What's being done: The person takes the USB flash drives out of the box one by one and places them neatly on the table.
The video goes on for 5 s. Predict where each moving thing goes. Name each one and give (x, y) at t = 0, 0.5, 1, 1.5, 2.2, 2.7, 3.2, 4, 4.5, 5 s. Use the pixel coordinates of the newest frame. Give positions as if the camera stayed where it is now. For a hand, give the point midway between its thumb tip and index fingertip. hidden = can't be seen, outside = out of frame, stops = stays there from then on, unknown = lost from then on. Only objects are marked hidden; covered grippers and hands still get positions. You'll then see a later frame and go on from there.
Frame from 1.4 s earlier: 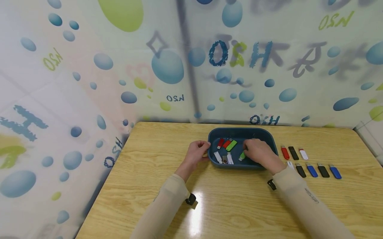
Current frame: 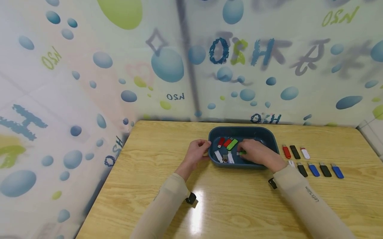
green USB flash drive: (242, 153) (248, 147) (267, 140) (298, 136) (316, 143) (316, 148) (314, 150) (316, 153) stops
right hand: (236, 154) (242, 149) (261, 142) (290, 139) (312, 144) (313, 149) (312, 154) (309, 139) (285, 133) (254, 138)

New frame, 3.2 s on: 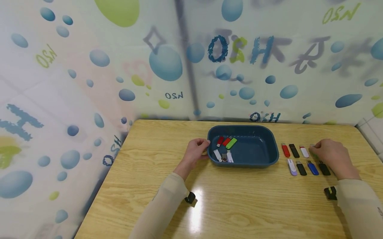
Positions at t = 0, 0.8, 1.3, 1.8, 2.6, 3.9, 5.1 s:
white USB flash drive: (230, 157) (230, 157) (230, 157) (230, 157) (230, 157) (232, 151) (242, 145)
right hand: (311, 153) (308, 138) (285, 132) (254, 137) (232, 151) (230, 156) (240, 147)

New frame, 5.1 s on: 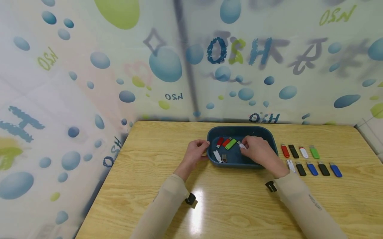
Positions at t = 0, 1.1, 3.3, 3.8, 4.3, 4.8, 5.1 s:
white USB flash drive: (242, 145) (302, 136) (325, 149) (326, 151) stops
right hand: (239, 148) (300, 139) (326, 155) (320, 142) (278, 144) (243, 151) (229, 155)

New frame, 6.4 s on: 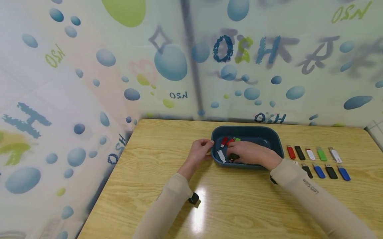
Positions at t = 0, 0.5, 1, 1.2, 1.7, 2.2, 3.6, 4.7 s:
dark brown swivel USB flash drive: (232, 158) (232, 158) (237, 154) (242, 152) (267, 153) (297, 165) (304, 184) (304, 193)
right hand: (228, 162) (228, 162) (233, 157) (238, 156) (260, 157) (287, 168) (297, 188) (270, 158)

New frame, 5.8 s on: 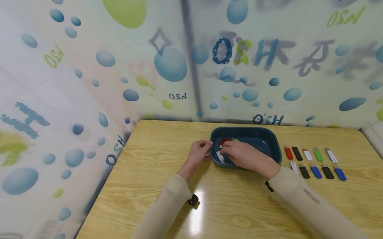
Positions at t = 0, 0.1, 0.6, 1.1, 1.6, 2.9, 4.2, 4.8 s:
white USB flash drive: (220, 157) (220, 157) (222, 158) (223, 159) (224, 159) (236, 153) (268, 155) (295, 165)
right hand: (221, 156) (219, 155) (217, 158) (219, 160) (216, 162) (232, 156) (264, 157) (289, 166)

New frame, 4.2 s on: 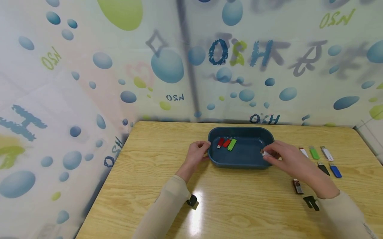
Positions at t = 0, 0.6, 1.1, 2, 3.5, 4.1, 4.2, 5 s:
white USB flash drive: (265, 154) (291, 163) (305, 173) (309, 183) hidden (310, 191) (310, 191) hidden
right hand: (261, 156) (286, 164) (302, 173) (307, 185) (306, 185) (286, 162) (280, 159) (243, 147)

